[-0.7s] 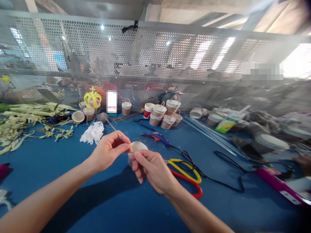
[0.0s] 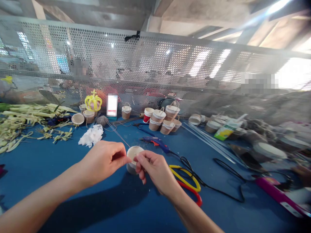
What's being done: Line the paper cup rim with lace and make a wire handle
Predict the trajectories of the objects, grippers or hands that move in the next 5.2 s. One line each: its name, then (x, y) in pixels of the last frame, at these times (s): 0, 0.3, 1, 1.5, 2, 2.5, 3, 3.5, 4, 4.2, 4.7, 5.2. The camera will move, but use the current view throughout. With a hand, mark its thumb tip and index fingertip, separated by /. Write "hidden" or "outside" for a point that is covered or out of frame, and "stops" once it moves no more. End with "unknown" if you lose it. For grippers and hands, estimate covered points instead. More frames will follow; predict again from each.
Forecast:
thin metal wire: (124, 142) (130, 147) (117, 132) (118, 130) (134, 146) (140, 169) (136, 160) (137, 160) (137, 160) stops
blue-handled pliers: (139, 126) (139, 126) (139, 125) (137, 109) (148, 139) (160, 160) (151, 166) (151, 169) (149, 170) (149, 171) stops
left hand: (129, 158)/(124, 161) (129, 153)/(129, 158) (116, 136)/(118, 136) (121, 133)/(118, 132) (131, 156)/(123, 163) (143, 173)/(130, 176) (133, 158)/(137, 166) (137, 162)/(142, 170) (137, 165)/(137, 173) (137, 164)/(137, 174) (137, 164)/(138, 174) (137, 164)/(136, 178)
right hand: (134, 154)/(134, 164) (137, 148)/(137, 158) (137, 127)/(139, 125) (141, 112)/(146, 118) (154, 152)/(152, 151) (175, 176)/(146, 154) (142, 167)/(139, 153) (143, 171)/(141, 158) (142, 171)/(141, 164) (143, 170)/(141, 166) (143, 170)/(142, 171) (142, 173)/(140, 171)

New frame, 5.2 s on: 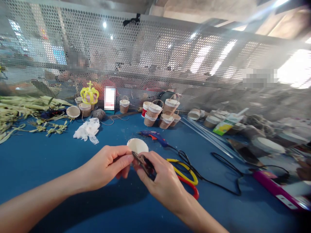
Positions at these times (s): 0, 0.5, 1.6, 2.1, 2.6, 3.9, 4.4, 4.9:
thin metal wire: (132, 154) (133, 155) (132, 158) (129, 159) (132, 155) (104, 180) (109, 165) (121, 152)
blue-handled pliers: (145, 165) (146, 166) (146, 168) (148, 158) (143, 163) (143, 162) (148, 159) (144, 163)
left hand: (133, 156)/(131, 170) (134, 158)/(131, 172) (135, 160)/(134, 173) (127, 157)/(134, 153) (134, 156)/(131, 158) (128, 155)/(132, 152) (130, 147)/(128, 160) (132, 153)/(128, 158)
right hand: (138, 166)/(137, 163) (138, 165)/(139, 164) (137, 168)/(139, 171) (137, 161)/(140, 168) (133, 166)/(134, 168) (134, 163)/(138, 171) (140, 159)/(143, 163) (136, 163)/(139, 169)

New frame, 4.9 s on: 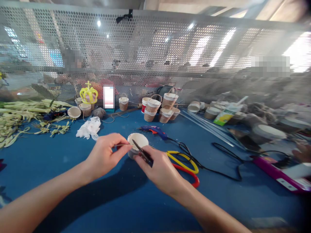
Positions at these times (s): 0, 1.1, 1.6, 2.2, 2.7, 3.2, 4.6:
thin metal wire: (121, 145) (117, 135) (110, 161) (120, 146) (116, 159) (117, 157) (118, 154)
blue-handled pliers: (144, 154) (142, 145) (141, 150) (146, 145) (142, 147) (142, 149) (141, 150)
left hand: (132, 145)/(129, 150) (123, 136)/(118, 138) (129, 144)/(128, 143) (123, 138)/(129, 139) (131, 140)/(128, 147) (133, 141)/(127, 145) (128, 141)/(131, 141)
right hand: (137, 155)/(140, 160) (130, 146)/(138, 152) (134, 152)/(138, 159) (138, 147)/(143, 153) (139, 148)/(141, 148) (133, 151)/(137, 155) (134, 151)/(138, 159)

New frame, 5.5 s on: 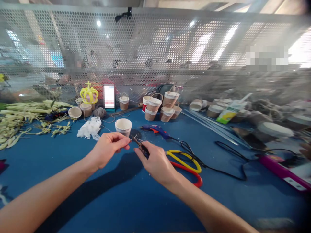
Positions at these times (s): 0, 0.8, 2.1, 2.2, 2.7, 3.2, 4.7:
thin metal wire: (121, 138) (124, 141) (118, 143) (118, 142) (127, 145) (124, 145) (125, 138)
left hand: (131, 139)/(130, 145) (130, 141)/(128, 145) (129, 142)/(129, 146) (129, 142)/(129, 147) (124, 139)/(130, 136) (126, 140)/(131, 140) (131, 139)/(129, 144)
right hand: (136, 148)/(139, 153) (136, 148)/(141, 154) (133, 149)/(138, 156) (133, 149)/(139, 159) (138, 142)/(141, 153) (133, 149)/(138, 160) (135, 148)/(139, 155)

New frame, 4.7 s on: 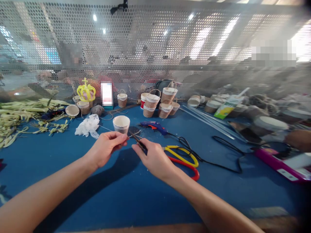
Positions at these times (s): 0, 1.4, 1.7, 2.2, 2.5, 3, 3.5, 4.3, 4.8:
thin metal wire: (122, 135) (122, 142) (124, 136) (127, 135) (127, 135) (130, 136) stops
left hand: (129, 136)/(127, 141) (125, 140)/(127, 140) (128, 134)/(124, 141) (127, 135)/(124, 140) (127, 135)/(125, 140) (126, 140)/(127, 141) (119, 141)/(129, 139) (118, 126)/(115, 122) (125, 140)/(129, 139)

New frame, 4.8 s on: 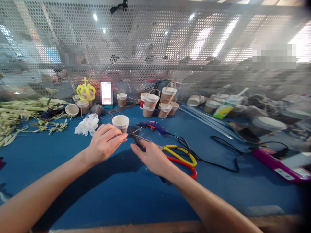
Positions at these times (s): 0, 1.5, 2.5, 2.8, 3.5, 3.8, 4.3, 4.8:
blue-handled pliers: (139, 144) (145, 139) (145, 139) (143, 141) (142, 140) (141, 142) (140, 142) (139, 144)
left hand: (124, 139)/(128, 137) (121, 133)/(113, 141) (118, 133)/(124, 131) (124, 133)/(123, 136) (117, 127)/(115, 123) (120, 136)/(126, 132) (126, 133)/(125, 142) (122, 140)/(125, 137)
right hand: (131, 144)/(137, 153) (136, 139)/(142, 148) (137, 139)/(142, 148) (134, 141)/(138, 148) (134, 140)/(138, 148) (133, 142)/(137, 151) (133, 142)/(136, 148) (131, 144)/(136, 155)

